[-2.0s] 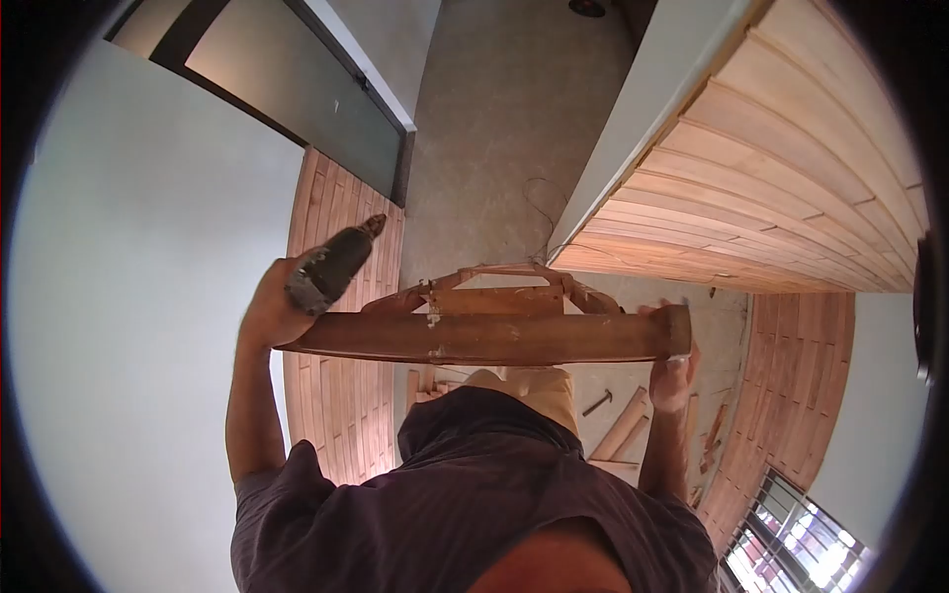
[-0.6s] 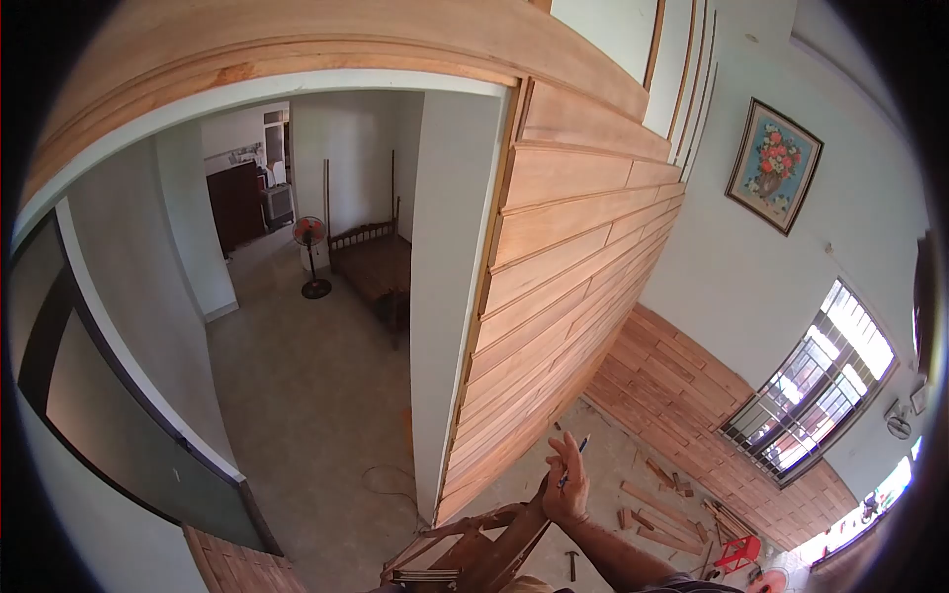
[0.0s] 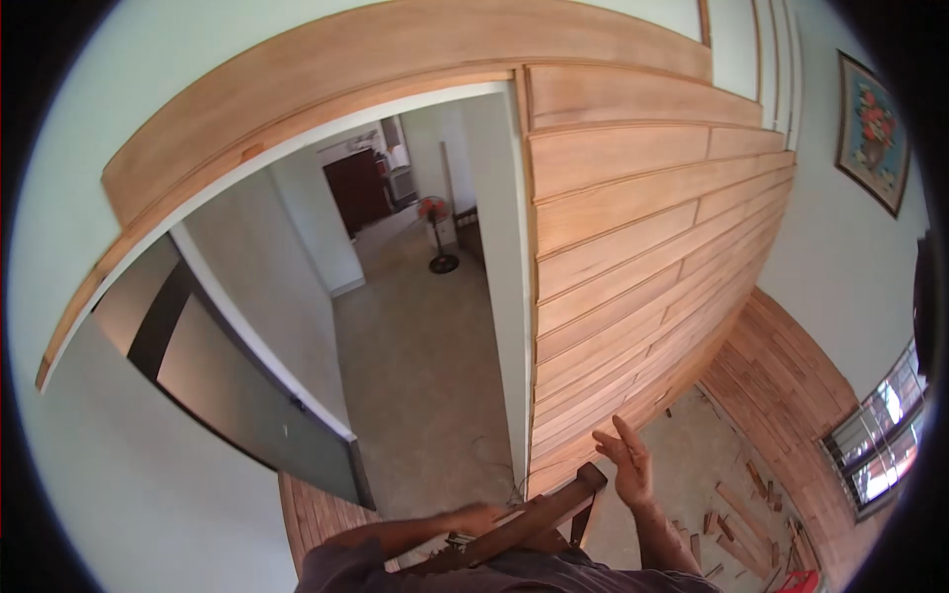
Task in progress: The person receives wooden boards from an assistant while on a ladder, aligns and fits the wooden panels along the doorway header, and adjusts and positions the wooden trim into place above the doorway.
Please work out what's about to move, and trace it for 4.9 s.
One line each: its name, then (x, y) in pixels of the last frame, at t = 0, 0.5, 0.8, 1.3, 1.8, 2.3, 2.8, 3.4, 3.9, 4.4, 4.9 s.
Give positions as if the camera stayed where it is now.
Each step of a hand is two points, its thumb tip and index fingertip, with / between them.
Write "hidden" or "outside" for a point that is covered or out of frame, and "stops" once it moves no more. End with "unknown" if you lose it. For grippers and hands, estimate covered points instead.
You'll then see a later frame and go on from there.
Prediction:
blue marking pen: (631, 417) (660, 376) (774, 288) hidden hidden hidden hidden hidden hidden hidden hidden
left hand: (500, 529)/(497, 514) (400, 418)/(357, 376) (376, 459)/(236, 309) unknown
right hand: (618, 441)/(617, 421) (649, 371)/(642, 349) (752, 310)/(739, 267) unknown

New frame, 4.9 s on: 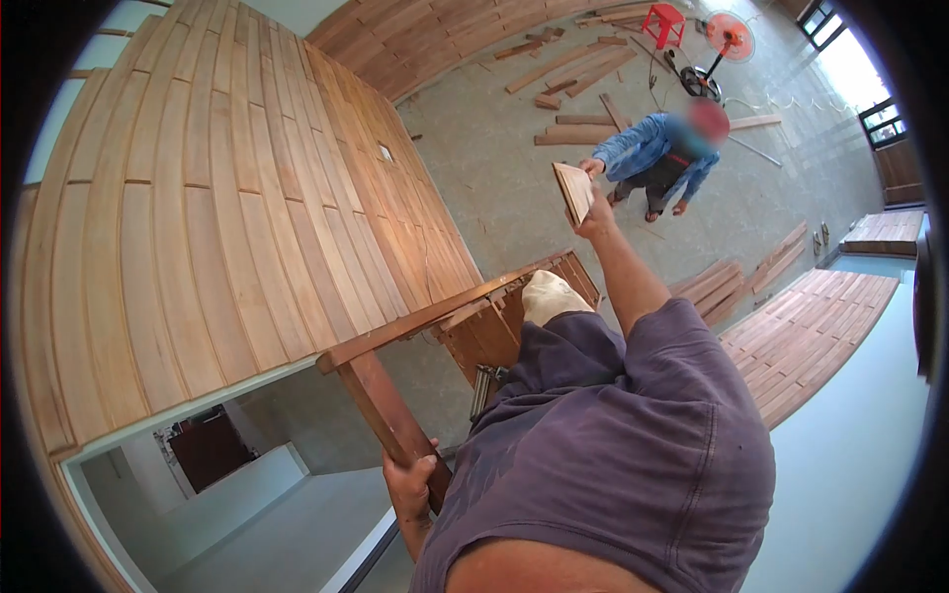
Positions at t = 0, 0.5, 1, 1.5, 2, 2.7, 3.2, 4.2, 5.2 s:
long light wooden board: (575, 191) (375, 164) (209, 311) (240, 347) (143, 409) (213, 518) (227, 577) outside outside
left hand: (430, 458)/(406, 430) (351, 399)/(341, 382) (377, 338)/(356, 329) (381, 337)/(358, 324) (228, 460)/(220, 452) (280, 528)/(268, 507) (317, 499)/(306, 494) (365, 569)/(348, 561) (356, 591)/(339, 577)
right hand: (595, 184)/(574, 189) (405, 204)/(399, 209) (389, 248)/(365, 271) (373, 253)/(349, 283) (405, 225)/(398, 241) (235, 310)/(226, 311) (240, 366)/(237, 364) (303, 456)/(299, 456) (299, 468)/(305, 466)

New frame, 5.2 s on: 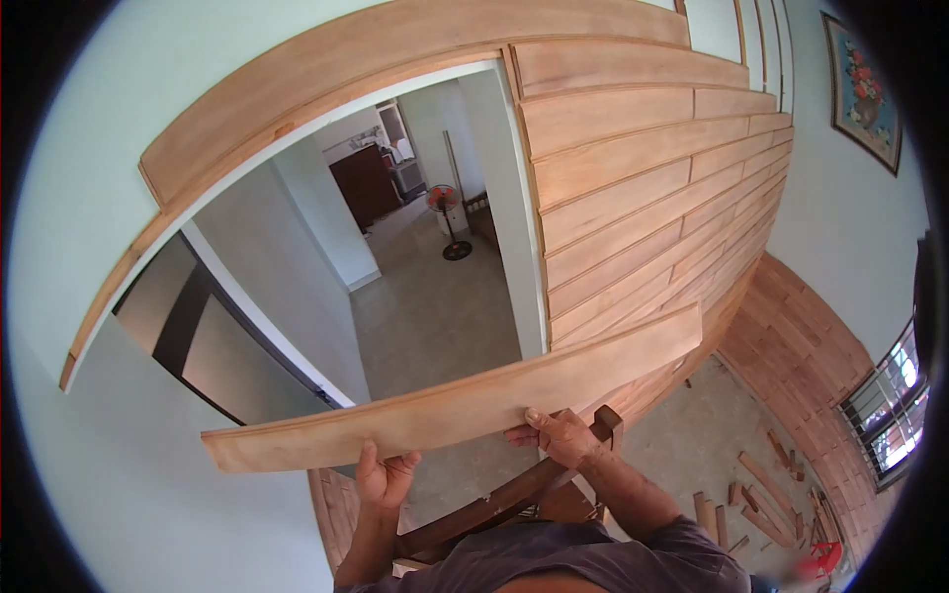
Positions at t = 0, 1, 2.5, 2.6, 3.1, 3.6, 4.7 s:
long light wooden board: (467, 408) (304, 172) (286, 170) (286, 169) (295, 161) (297, 160) (462, 318)
left hand: (365, 440)/(376, 419) (136, 338)/(141, 315) (140, 299)/(148, 283) (139, 300)/(148, 283) (142, 291)/(149, 274) (143, 291)/(151, 274) (196, 400)/(201, 340)
right hand: (533, 406)/(518, 401) (368, 159)/(353, 173) (358, 152)/(349, 166) (356, 152)/(347, 166) (370, 145)/(359, 158) (368, 146)/(358, 158) (502, 344)/(492, 347)

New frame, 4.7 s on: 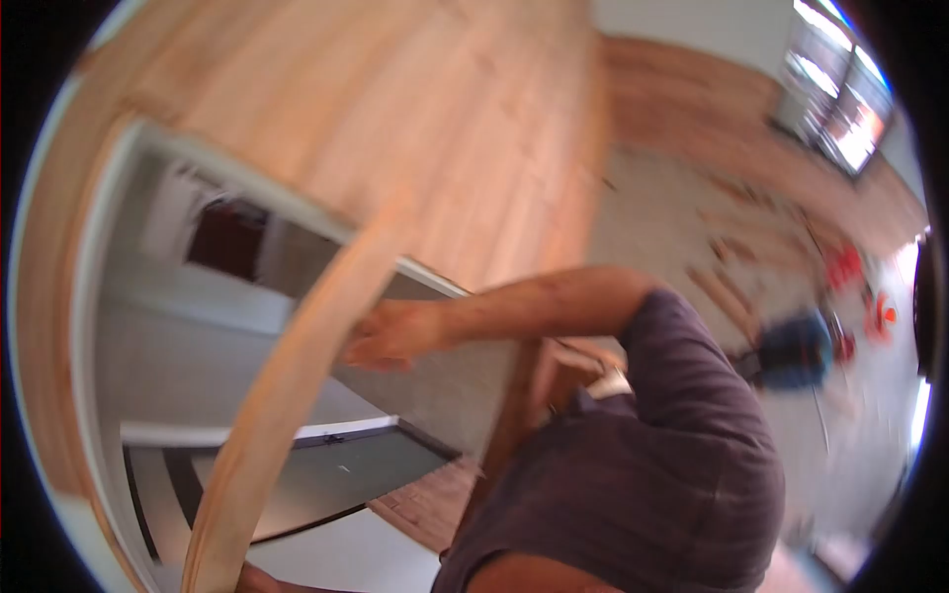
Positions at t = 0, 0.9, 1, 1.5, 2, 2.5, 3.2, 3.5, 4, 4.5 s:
long light wooden board: (289, 378) (795, 356) (752, 341) (705, 412) (713, 464) (731, 458) (773, 495) (773, 495) (773, 495) hidden
left hand: outside/(183, 560) (583, 299)/(585, 281) (573, 306)/(575, 294) (534, 275)/(564, 292) (526, 270)/(555, 294) (527, 272)/(562, 296) (527, 275)/(561, 298) (526, 275)/(559, 301) (520, 271)/(555, 297) (522, 269)/(552, 304)
right hand: (348, 359)/(353, 359) (627, 310)/(645, 288) (649, 316)/(663, 307) (704, 420)/(706, 417) (726, 463)/(725, 467) (744, 470)/(742, 473) (735, 466)/(744, 484) (694, 498)/(700, 510) (665, 499)/(670, 495) (685, 488)/(688, 485)

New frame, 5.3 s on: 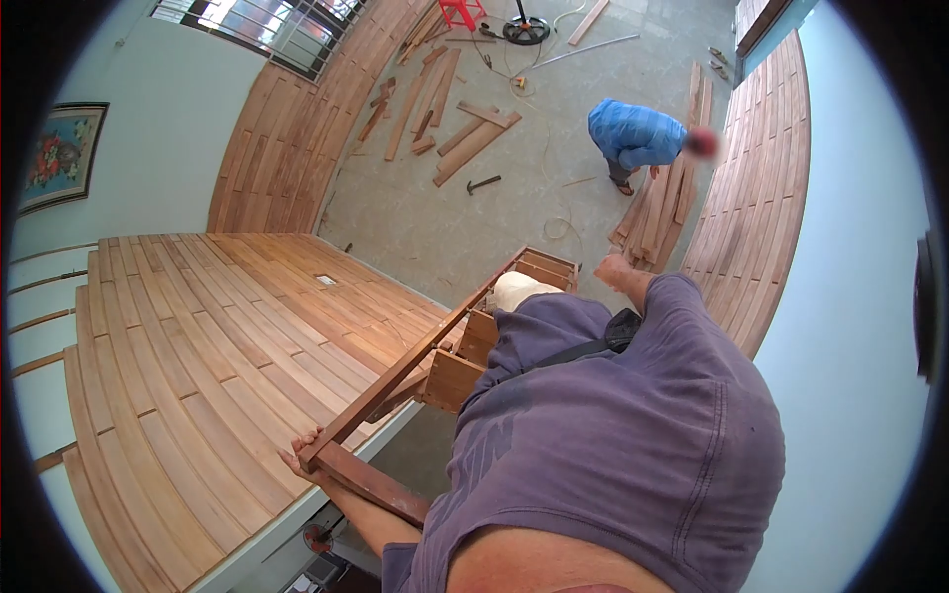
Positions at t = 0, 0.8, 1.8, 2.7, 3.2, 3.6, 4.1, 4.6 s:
left hand: (278, 454)/(298, 444) (277, 454)/(300, 447) (276, 454)/(301, 448) (281, 451)/(299, 448) (281, 454)/(294, 449) (396, 447)/(385, 442) (619, 529)/(623, 535) (663, 458)/(672, 464)
right hand: (604, 279)/(604, 278) (613, 275)/(611, 275) (615, 215)/(654, 196) (552, 159)/(578, 167) (301, 359)/(288, 348) (308, 479)/(292, 470) (296, 488)/(315, 487) (281, 480)/(304, 476)

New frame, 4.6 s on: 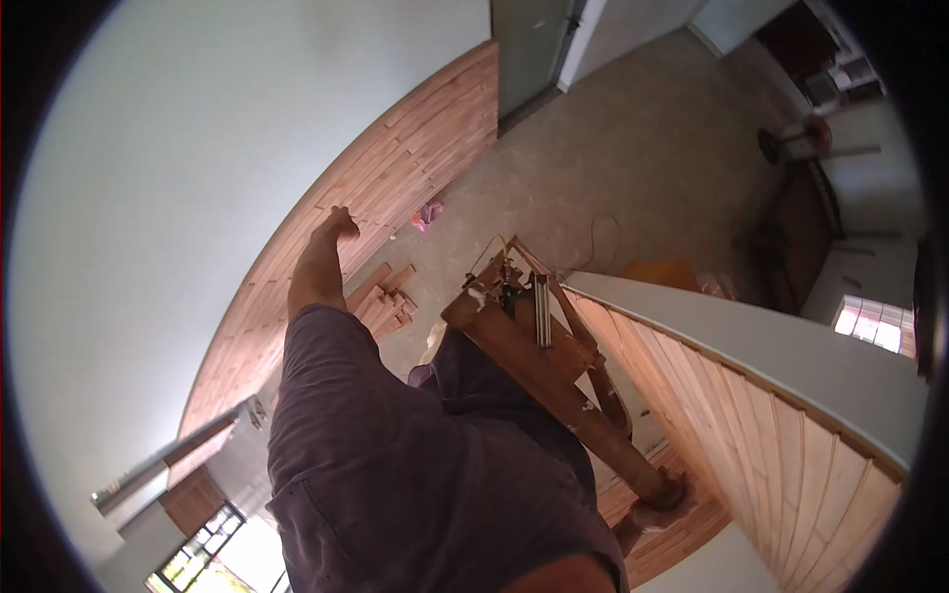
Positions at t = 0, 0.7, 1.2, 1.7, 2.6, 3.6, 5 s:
left hand: (350, 234)/(344, 212) (652, 352)/(665, 326) (644, 480)/(632, 459) (643, 468)/(616, 463) (632, 481)/(599, 472) (636, 479)/(602, 473) (642, 472)/(606, 473)
right hand: (692, 508)/(687, 473) (669, 497)/(680, 486) (647, 495)/(659, 487) (543, 493)/(560, 491) (355, 379)/(349, 370) (376, 427)/(372, 421) (401, 416)/(397, 412)

